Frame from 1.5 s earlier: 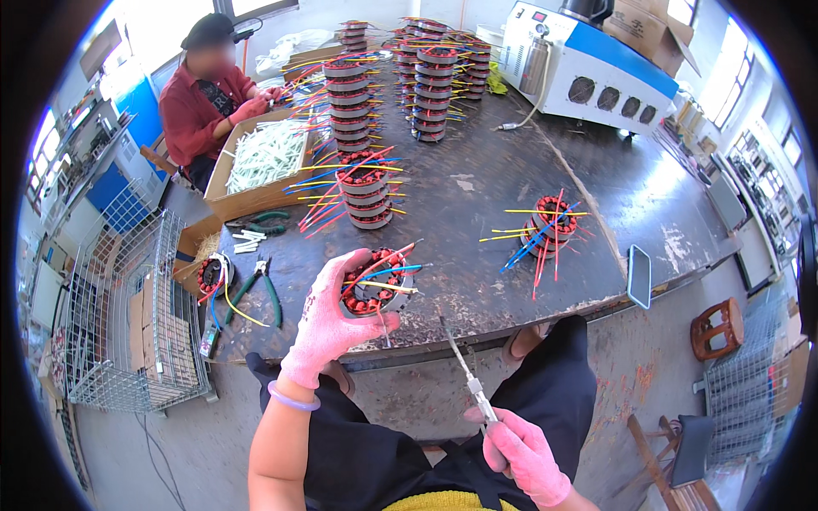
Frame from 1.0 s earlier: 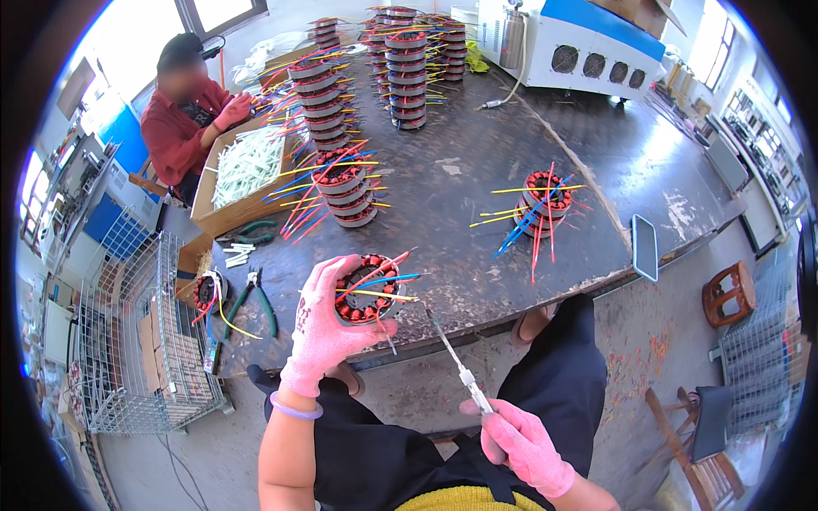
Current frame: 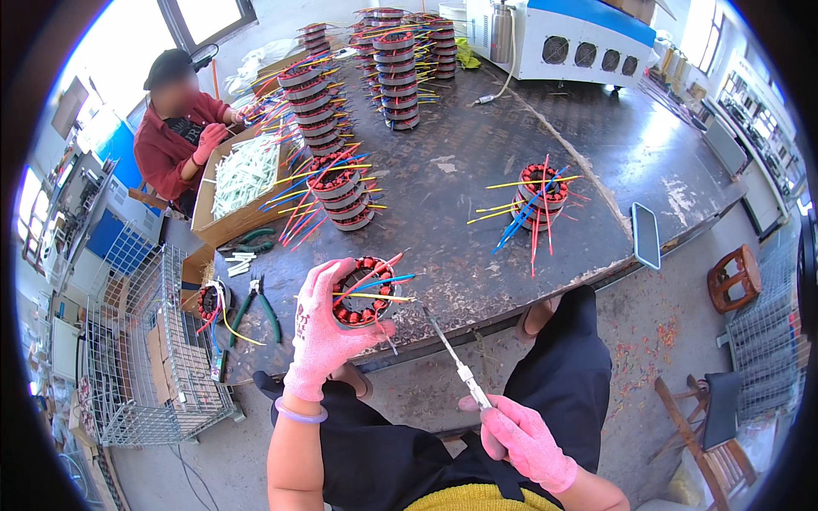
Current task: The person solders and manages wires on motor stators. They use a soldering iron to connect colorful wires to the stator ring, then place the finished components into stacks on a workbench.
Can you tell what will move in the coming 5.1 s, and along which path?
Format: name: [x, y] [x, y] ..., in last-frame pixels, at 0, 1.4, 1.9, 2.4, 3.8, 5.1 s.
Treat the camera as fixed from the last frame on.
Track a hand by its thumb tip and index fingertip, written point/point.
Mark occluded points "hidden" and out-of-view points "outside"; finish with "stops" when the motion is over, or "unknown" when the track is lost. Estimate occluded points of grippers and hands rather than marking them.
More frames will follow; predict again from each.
stator ring with red coils and colored wires: [363, 293] [363, 292] [362, 292] [363, 292] [362, 290] [346, 280]
left hand: [394, 329]/[353, 264] [391, 327]/[351, 264] [391, 328]/[350, 263] [391, 327]/[352, 265] [391, 326]/[351, 263] [376, 301]/[322, 252]

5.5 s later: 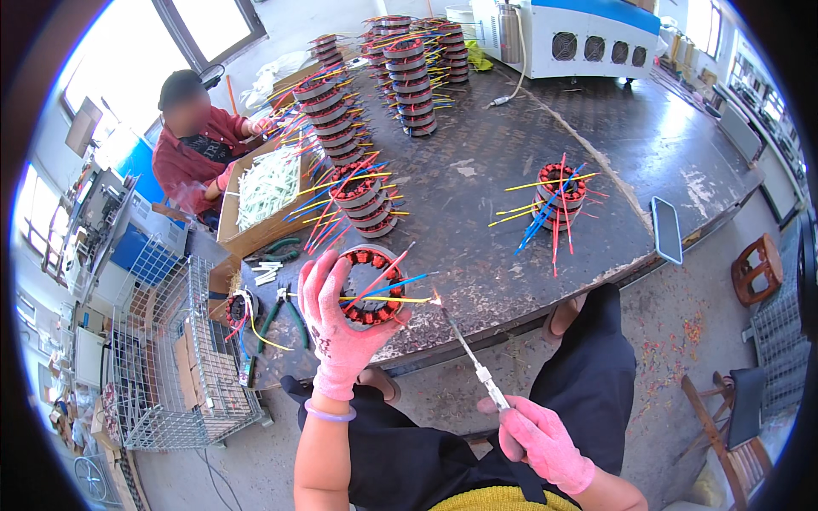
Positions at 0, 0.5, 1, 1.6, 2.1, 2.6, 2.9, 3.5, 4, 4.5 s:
slim metal soldering torch: [492, 387] [508, 384] [562, 356] [573, 353] [576, 361] [579, 367] [580, 368] [619, 350] [584, 372] [507, 402]
stator ring with red coils and colored wires: [367, 287] [365, 293] [305, 217] [347, 172] stops
stator ring with red coils and colored wires: [561, 184] [561, 184] [561, 184] [561, 184] [561, 184] [561, 184] [561, 184] [557, 192] [444, 270] [397, 319]
left hand: [402, 308]/[347, 260] [406, 320]/[344, 264] [348, 247]/[305, 193] [362, 197]/[335, 153] [361, 211]/[336, 154] [363, 213]/[332, 155] [359, 211]/[329, 152] [580, 213]/[545, 170] [463, 311]/[441, 230] [407, 350]/[396, 283]
right hand: [507, 414]/[482, 407] [520, 415]/[499, 404] [575, 375]/[555, 396] [585, 373]/[557, 375] [588, 382]/[558, 379] [591, 388]/[561, 387] [590, 391]/[562, 387] [621, 378]/[599, 367] [588, 399]/[569, 388] [516, 421]/[501, 417]

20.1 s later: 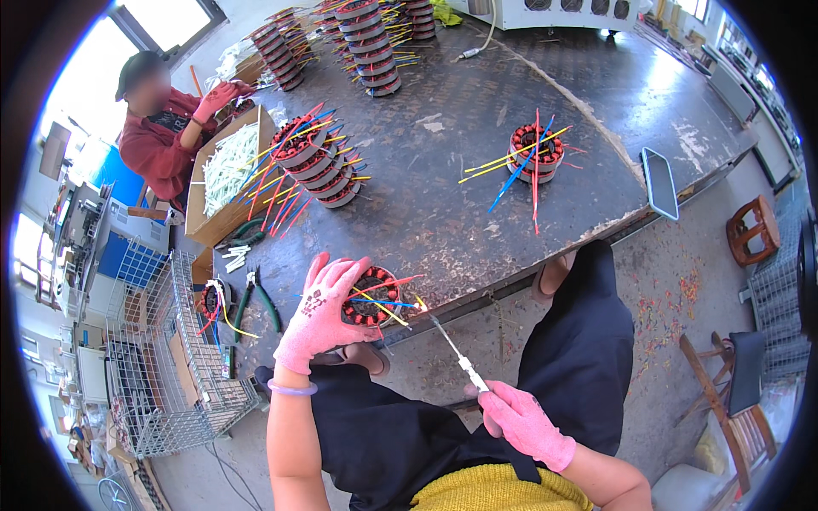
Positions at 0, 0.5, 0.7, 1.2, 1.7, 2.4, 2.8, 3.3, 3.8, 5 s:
slim metal soldering torch: [473, 374] [486, 363] [489, 365] [497, 358] [485, 369] [476, 372] stops
stator ring with red coils and colored wires: [371, 298] [381, 293] [383, 293] [386, 292] [373, 297] [372, 296] [372, 297] [372, 296] [372, 296] hidden
left hand: [376, 335]/[366, 261] [394, 330]/[381, 257] [390, 329]/[377, 255] [392, 327]/[378, 254] [383, 335]/[371, 260] [377, 335]/[370, 259] stops
right hand: [484, 397]/[467, 394] [499, 385]/[482, 383] [503, 380]/[507, 402] [512, 376]/[522, 400] [494, 391]/[479, 386] [486, 395]/[470, 389] stops

